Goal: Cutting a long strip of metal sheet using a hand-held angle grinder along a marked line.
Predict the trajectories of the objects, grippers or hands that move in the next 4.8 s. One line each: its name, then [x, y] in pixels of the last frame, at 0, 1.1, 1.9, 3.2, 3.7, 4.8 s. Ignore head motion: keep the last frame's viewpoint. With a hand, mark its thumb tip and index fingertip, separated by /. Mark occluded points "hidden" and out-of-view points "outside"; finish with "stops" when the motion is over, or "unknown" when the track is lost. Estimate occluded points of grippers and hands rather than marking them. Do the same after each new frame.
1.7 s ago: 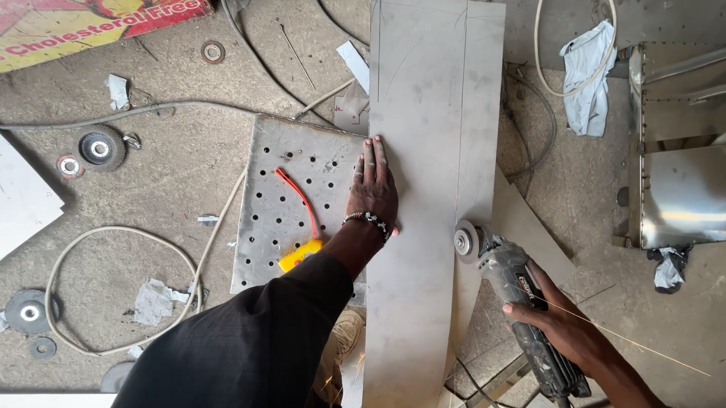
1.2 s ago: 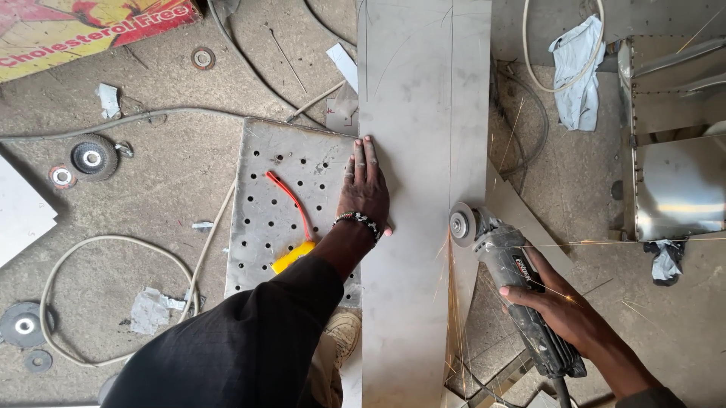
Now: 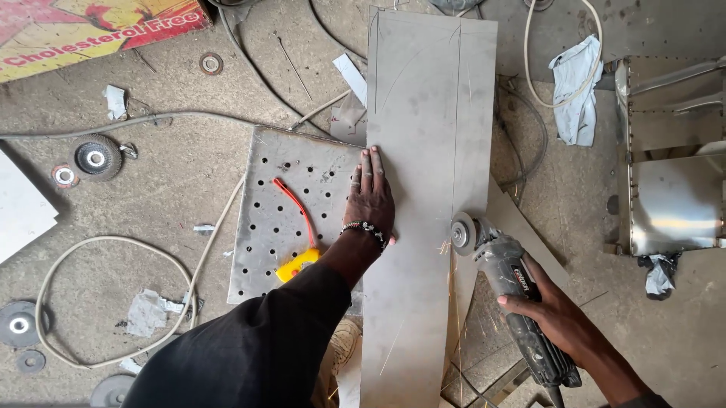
black and grey angle grinder: [520, 300] [519, 281] [520, 285] [520, 277] [515, 280] [517, 266]
right hand: [502, 295]/[517, 247] [504, 274]/[523, 229] [504, 279]/[521, 231] [504, 270]/[518, 224] [501, 273]/[519, 228] [500, 259]/[509, 214]

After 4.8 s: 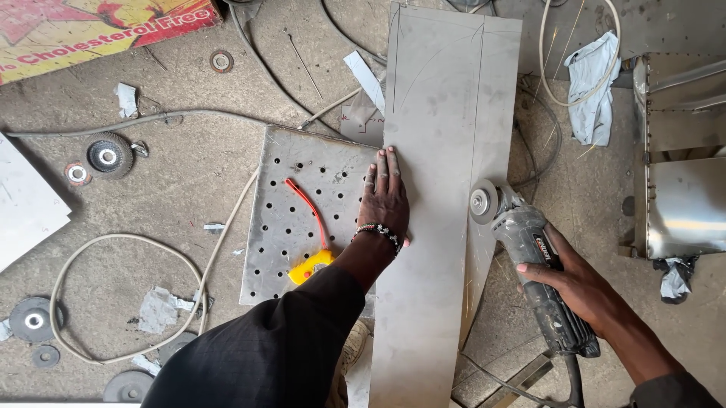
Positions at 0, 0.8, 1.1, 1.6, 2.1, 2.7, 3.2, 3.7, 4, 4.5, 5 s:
black and grey angle grinder: [539, 272] [539, 259] [539, 253] [539, 244] [539, 265] [535, 272] [538, 260] [536, 263] [536, 258] [537, 249] [537, 238]
right hand: [522, 265]/[530, 218] [522, 249]/[542, 204] [522, 244]/[540, 199] [522, 234]/[544, 192] [522, 257]/[536, 208] [518, 265]/[532, 218] [520, 250]/[532, 206] [519, 253]/[533, 207] [520, 248]/[529, 204] [521, 238]/[539, 196] [521, 230]/[539, 185]

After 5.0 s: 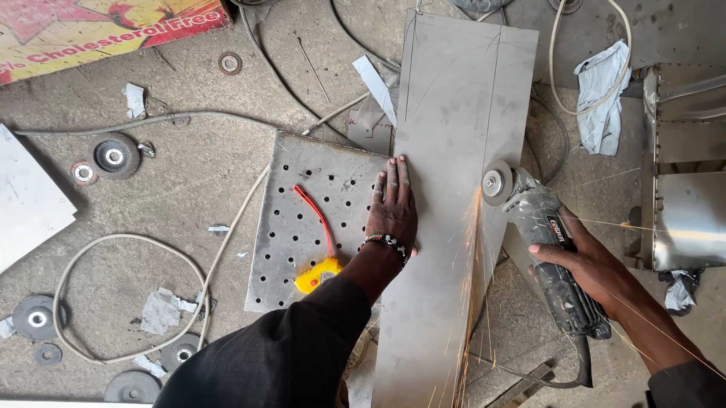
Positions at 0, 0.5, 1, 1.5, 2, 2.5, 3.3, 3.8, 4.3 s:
black and grey angle grinder: [550, 254] [551, 245] [550, 239] [550, 255] [550, 256] [552, 242] [563, 213] [534, 204] [539, 235]
long marked steel sheet: [449, 216] [449, 216] [448, 216] [449, 215] [449, 214] [448, 213] [449, 212] [452, 211] [453, 231]
left hand: [411, 254]/[405, 174] [410, 255]/[405, 172] [410, 253]/[407, 172] [410, 253]/[406, 171] [411, 254]/[406, 170] [411, 255]/[407, 172] [412, 253]/[406, 172] [416, 204]/[410, 168] [430, 182]/[396, 138]
right hand: [534, 246]/[552, 199] [535, 236]/[563, 194] [534, 227]/[562, 185] [535, 246]/[552, 199] [533, 245]/[551, 201] [537, 236]/[552, 186] [550, 219]/[553, 209] [528, 193]/[528, 193] [531, 230]/[533, 237]

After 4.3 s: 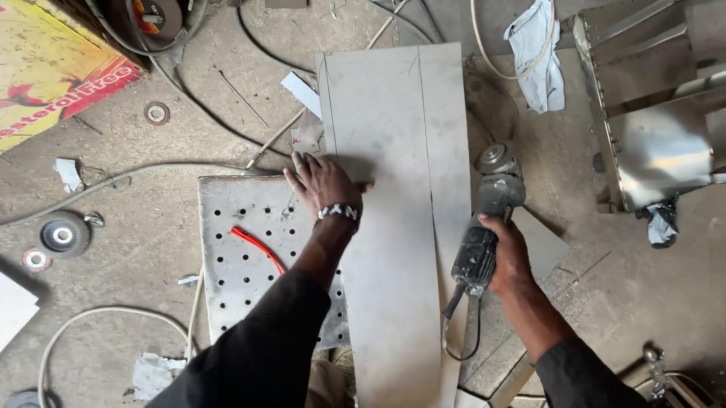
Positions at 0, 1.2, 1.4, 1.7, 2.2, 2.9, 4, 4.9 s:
black and grey angle grinder: [488, 221] [508, 357] [502, 353] [500, 347] [499, 335] [497, 324] [498, 333] [495, 327]
long marked steel sheet: [403, 238] [408, 294] stops
left hand: [368, 195]/[322, 161] [380, 298]/[370, 217] stops
right hand: [478, 219]/[484, 223] [494, 359]/[504, 294] [489, 353]/[502, 289] [485, 347]/[489, 285] [485, 334]/[490, 278] [483, 323]/[480, 269] [481, 334]/[486, 275] [479, 325]/[488, 267]

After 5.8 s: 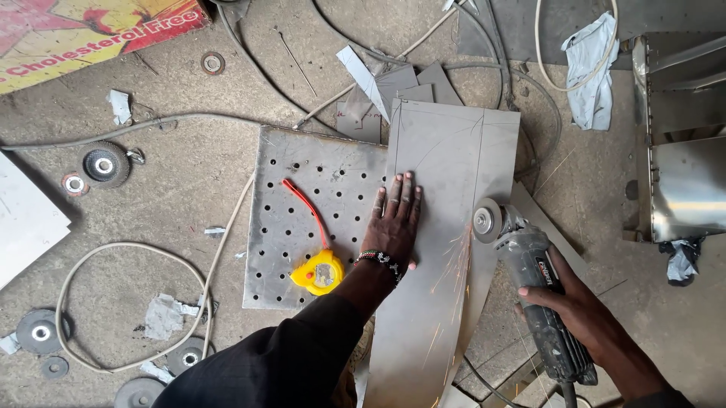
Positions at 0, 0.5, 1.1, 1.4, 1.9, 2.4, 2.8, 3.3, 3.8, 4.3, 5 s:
black and grey angle grinder: [537, 294] [536, 286] [535, 276] [536, 268] [534, 292] [535, 289] [531, 289] [532, 281] [533, 273] [532, 280] [534, 264]
right hand: [524, 289]/[536, 240] [523, 280]/[534, 234] [522, 270]/[530, 224] [522, 262]/[537, 215] [521, 285]/[537, 237] [520, 283]/[546, 238] [518, 285]/[527, 239] [520, 276]/[537, 224] [522, 266]/[543, 219] [519, 273]/[546, 229] [520, 258]/[534, 211]

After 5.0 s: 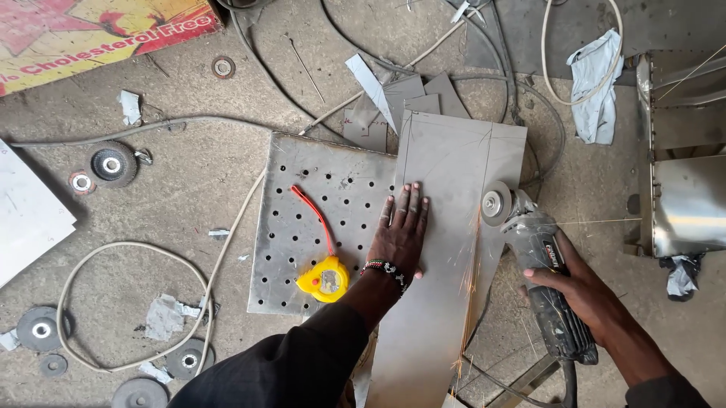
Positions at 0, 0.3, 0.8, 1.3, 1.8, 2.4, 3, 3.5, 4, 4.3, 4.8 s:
black and grey angle grinder: [540, 277] [541, 270] [540, 261] [541, 251] [540, 277] [538, 272] [540, 258] [542, 254] [548, 241] [548, 233] [548, 222]
left hand: [420, 275]/[425, 198] [420, 274]/[425, 198] [420, 275]/[426, 199] [421, 274]/[426, 198] [423, 274]/[427, 199] [421, 274]/[427, 200] [411, 240]/[426, 200] [411, 262]/[427, 200] [412, 271]/[426, 201] stops
right hand: [527, 271]/[541, 224] [530, 263]/[551, 218] [529, 251]/[556, 211] [530, 244]/[555, 200] [528, 270]/[544, 223] [525, 266]/[538, 221] [530, 250]/[551, 210] [530, 245]/[548, 200] [534, 232]/[557, 191] [534, 227]/[564, 188] [535, 218]/[567, 180]

